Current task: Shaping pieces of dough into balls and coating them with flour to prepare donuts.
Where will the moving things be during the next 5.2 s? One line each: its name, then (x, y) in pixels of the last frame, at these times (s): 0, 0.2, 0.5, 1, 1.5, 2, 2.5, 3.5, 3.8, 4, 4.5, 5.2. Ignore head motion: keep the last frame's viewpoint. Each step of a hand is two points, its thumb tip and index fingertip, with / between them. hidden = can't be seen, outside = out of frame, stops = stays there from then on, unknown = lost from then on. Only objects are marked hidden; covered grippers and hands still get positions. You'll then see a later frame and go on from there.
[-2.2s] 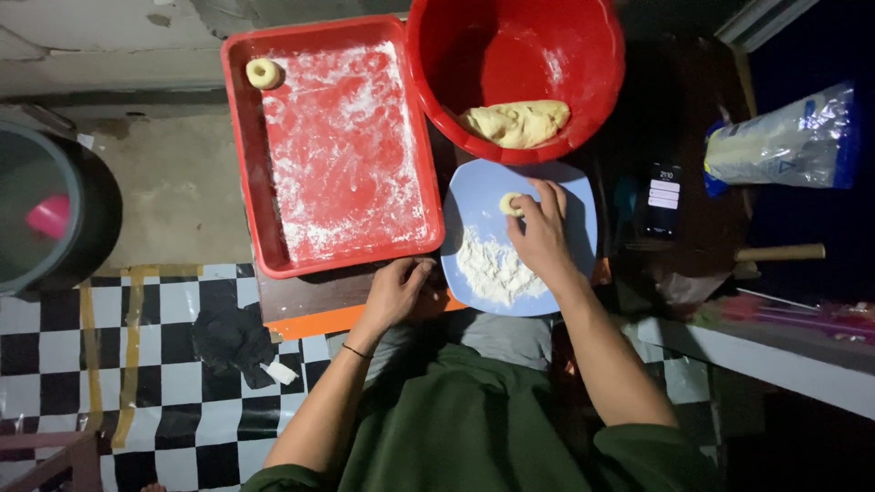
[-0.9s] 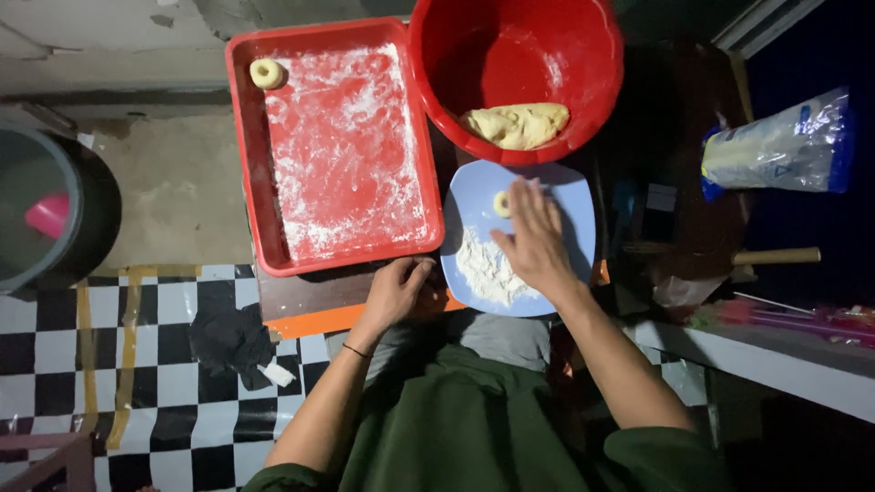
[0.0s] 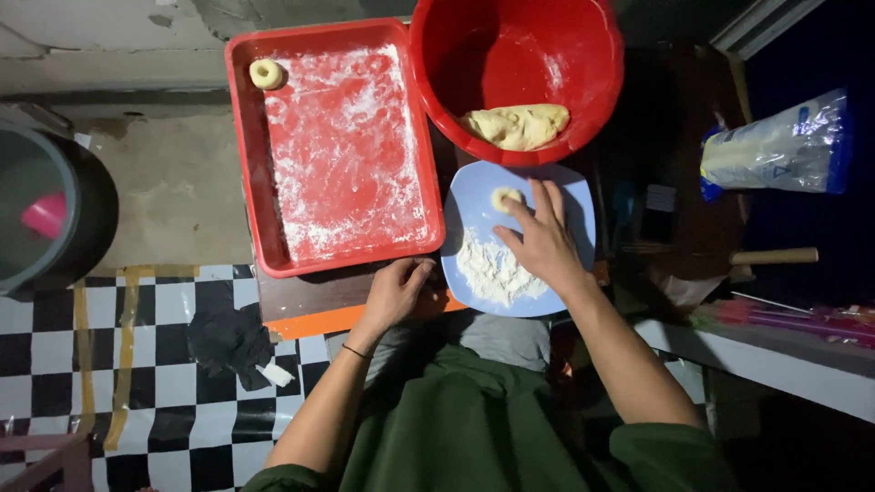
right hand: (497, 225)/(509, 210) (500, 219)/(514, 212) (500, 220)/(516, 210) (507, 212)/(515, 206) (509, 215)/(520, 209) (503, 213)/(517, 208) (502, 210)/(512, 203) (506, 207)/(511, 199) (503, 208)/(510, 201) stops

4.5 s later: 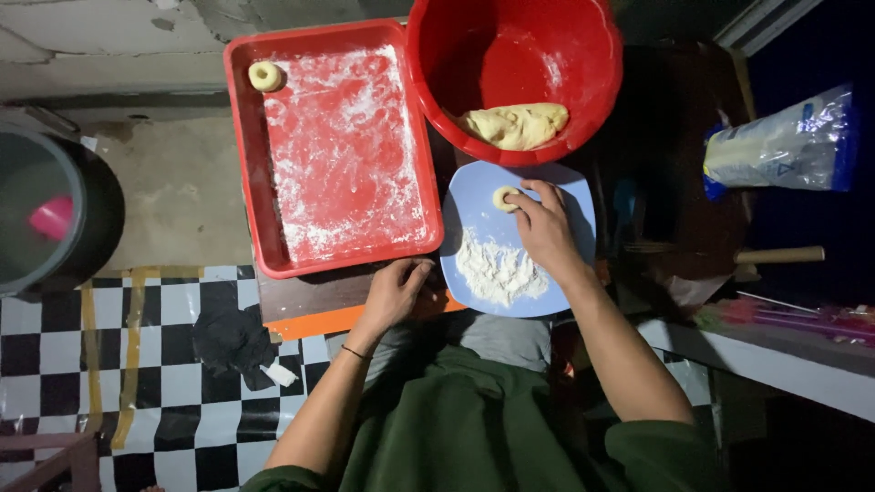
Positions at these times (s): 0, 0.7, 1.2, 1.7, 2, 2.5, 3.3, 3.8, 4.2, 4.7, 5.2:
small dough ring: (506, 198) (505, 200) (508, 199) (512, 218) (516, 211) (519, 209) (513, 206) (511, 202) (513, 205) stops
right hand: (508, 212)/(509, 203) (504, 216)/(506, 202) (521, 215)/(509, 204) (530, 210)/(532, 207) (516, 220)/(521, 211) (508, 217)/(518, 209) (503, 215)/(513, 208) (502, 217)/(511, 207) (503, 215)/(513, 207) (504, 217)/(516, 210) (509, 213)/(522, 211)

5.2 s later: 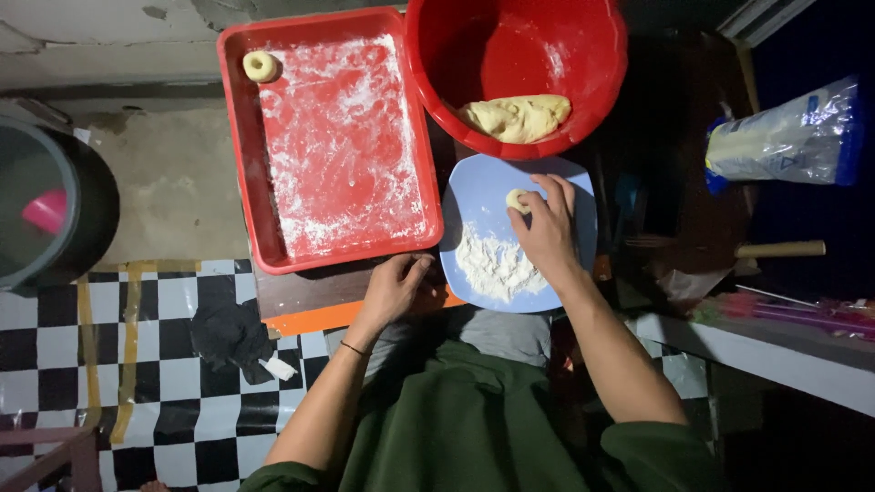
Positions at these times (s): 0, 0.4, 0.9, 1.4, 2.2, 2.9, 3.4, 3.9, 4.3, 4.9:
small dough ring: (518, 201) (516, 201) (517, 197) (510, 202) (496, 247) (493, 258) (491, 261) (487, 260) stops
left hand: (428, 265)/(427, 264) (428, 266)/(425, 267) (429, 266)/(428, 267) (429, 265)/(426, 265) (492, 259)/(487, 239) (474, 246)/(492, 262) (473, 246)/(490, 269) (470, 245)/(485, 263) (467, 244)/(487, 266) (460, 238)/(493, 265)
right hand: (508, 207)/(522, 205) (506, 210)/(519, 204) (507, 209)/(515, 203) (500, 212)/(511, 202) (500, 263)/(500, 254) (504, 246)/(495, 232) (504, 250)/(494, 237) (503, 254)/(489, 237) (500, 260)/(488, 243) (507, 258)/(492, 238)

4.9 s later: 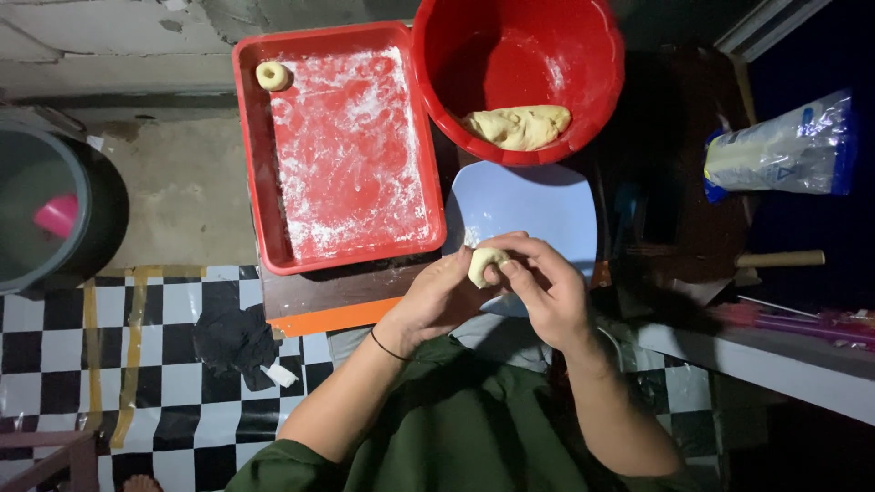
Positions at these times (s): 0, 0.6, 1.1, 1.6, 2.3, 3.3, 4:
right hand: (509, 260)/(494, 241) (512, 260)/(507, 236) (509, 261)/(498, 241) (512, 262)/(501, 237) (506, 263)/(498, 244) (512, 262)/(502, 243) (517, 262)/(513, 235)

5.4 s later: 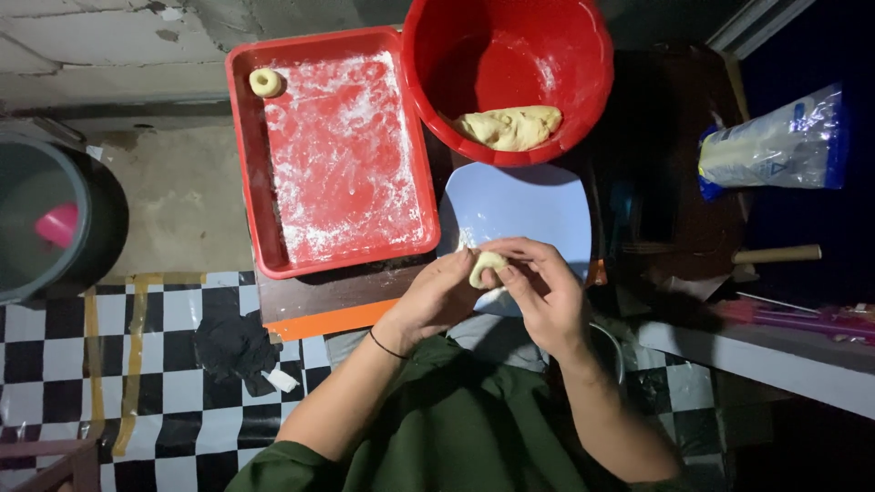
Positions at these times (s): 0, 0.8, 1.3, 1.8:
small dough ring: (487, 269) (485, 266) (488, 265) (463, 259)
left hand: (467, 244)/(492, 270) (467, 247)/(485, 273) (460, 238)/(485, 262) (448, 217)/(492, 224)
right hand: (509, 268)/(503, 241) (507, 265)/(495, 243) (511, 267)/(506, 241) (479, 285)/(473, 262)

